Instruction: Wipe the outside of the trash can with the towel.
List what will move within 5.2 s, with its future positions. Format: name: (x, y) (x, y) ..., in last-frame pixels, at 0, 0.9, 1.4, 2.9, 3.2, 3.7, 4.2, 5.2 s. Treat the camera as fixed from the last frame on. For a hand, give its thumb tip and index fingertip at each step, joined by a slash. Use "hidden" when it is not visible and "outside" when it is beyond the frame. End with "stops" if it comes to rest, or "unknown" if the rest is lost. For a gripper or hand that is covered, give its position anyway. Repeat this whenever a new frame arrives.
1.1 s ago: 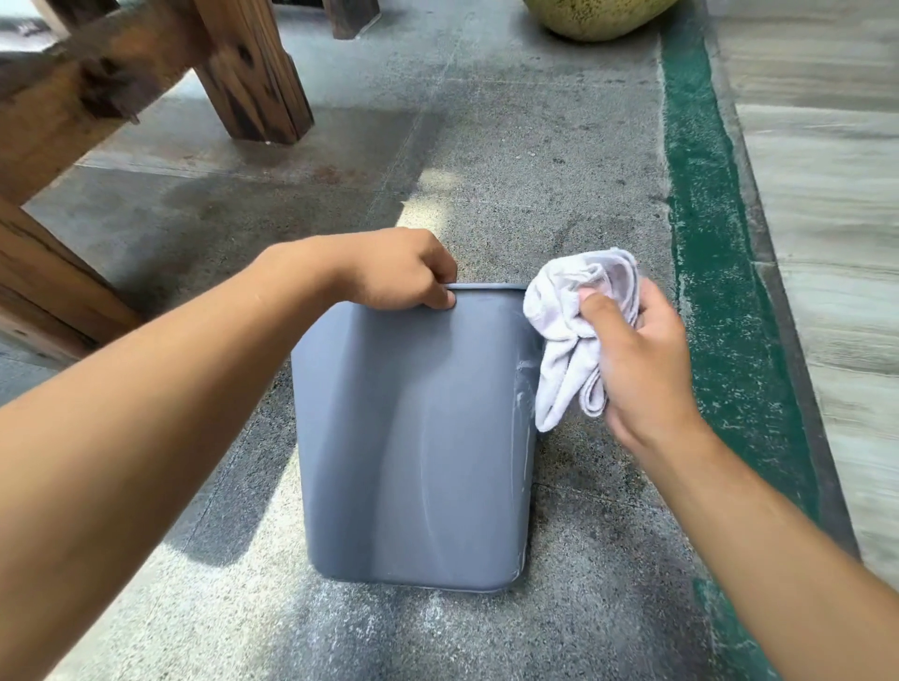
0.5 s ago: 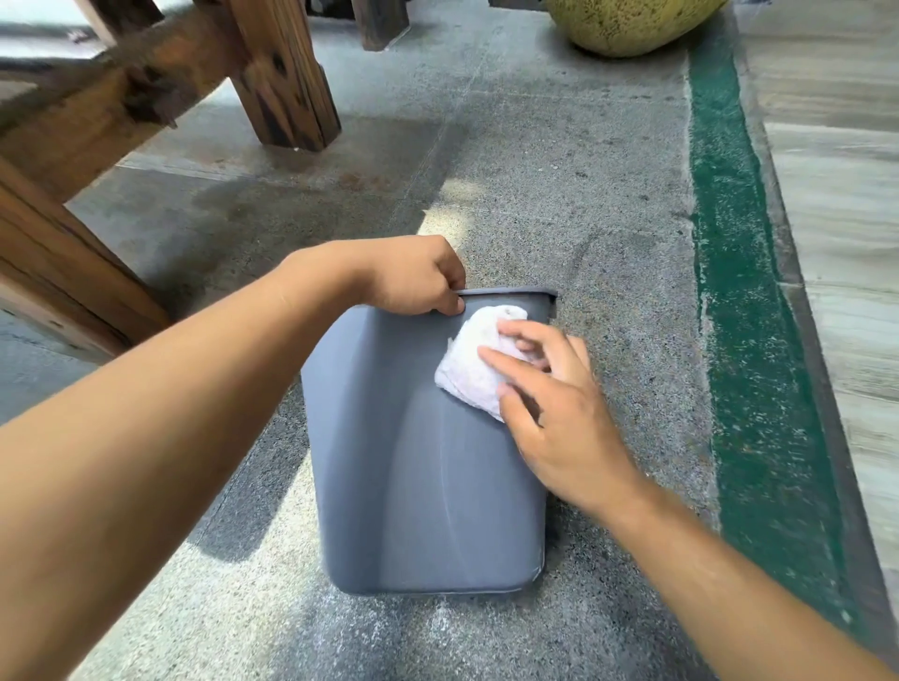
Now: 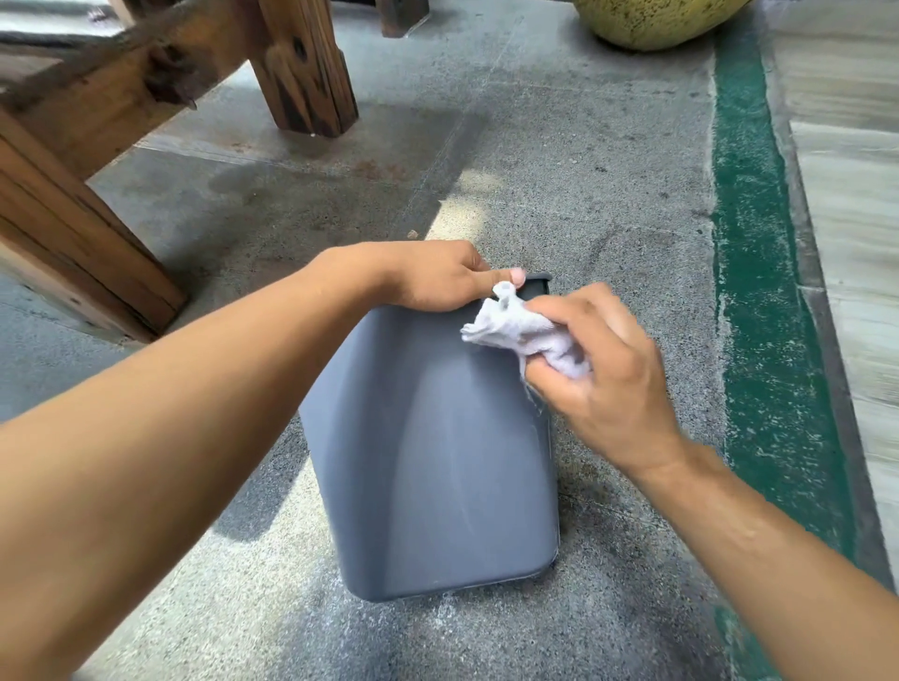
gray plastic trash can: (433, 435) (422, 416) (438, 409) (395, 366) (396, 345) (435, 356) (324, 286) (324, 286)
white towel: (525, 331) (545, 538) (515, 279) (488, 471) (542, 461) (545, 429) (508, 485) (463, 412)
left hand: (525, 278)/(465, 312) (518, 278)/(473, 301) (493, 250)/(477, 261) (406, 211)/(396, 221) (417, 219)/(409, 220) (486, 301)/(511, 290) (435, 442)/(450, 345) (245, 361)/(130, 299)
right hand: (535, 348)/(530, 308) (563, 522)/(542, 503) (542, 297)/(518, 265) (514, 483)/(481, 471) (551, 465)/(530, 440) (540, 416)/(526, 390) (483, 465)/(490, 423) (456, 402)/(450, 357)

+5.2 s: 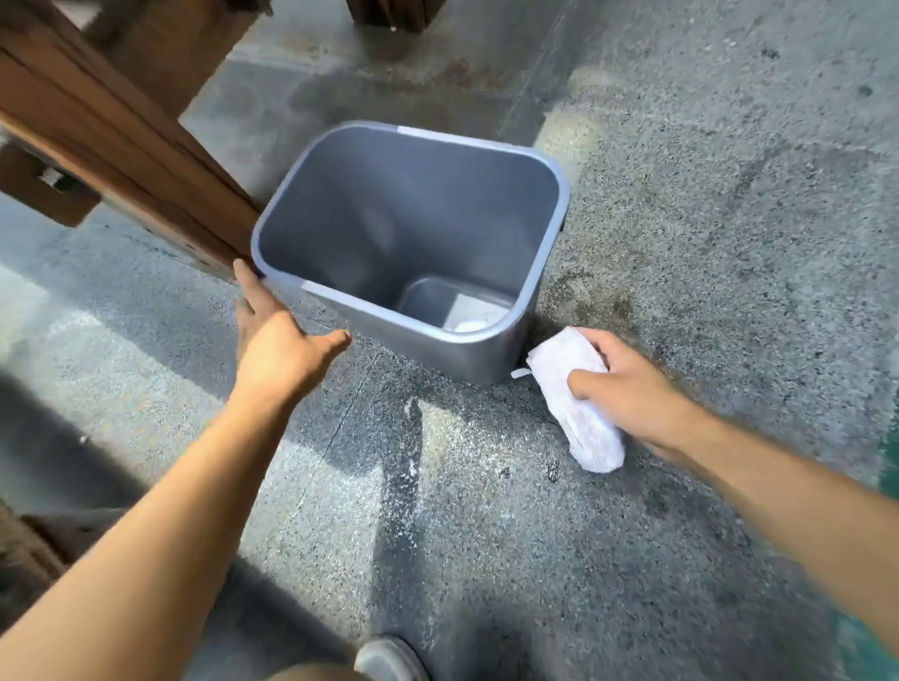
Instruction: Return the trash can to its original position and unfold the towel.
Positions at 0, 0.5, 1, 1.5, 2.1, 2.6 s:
white towel: (576, 397) outside hidden hidden hidden hidden
left hand: (353, 333)/(243, 269) (544, 596)/(590, 675) unknown
right hand: (570, 387)/(563, 332) (695, 614)/(571, 590) unknown

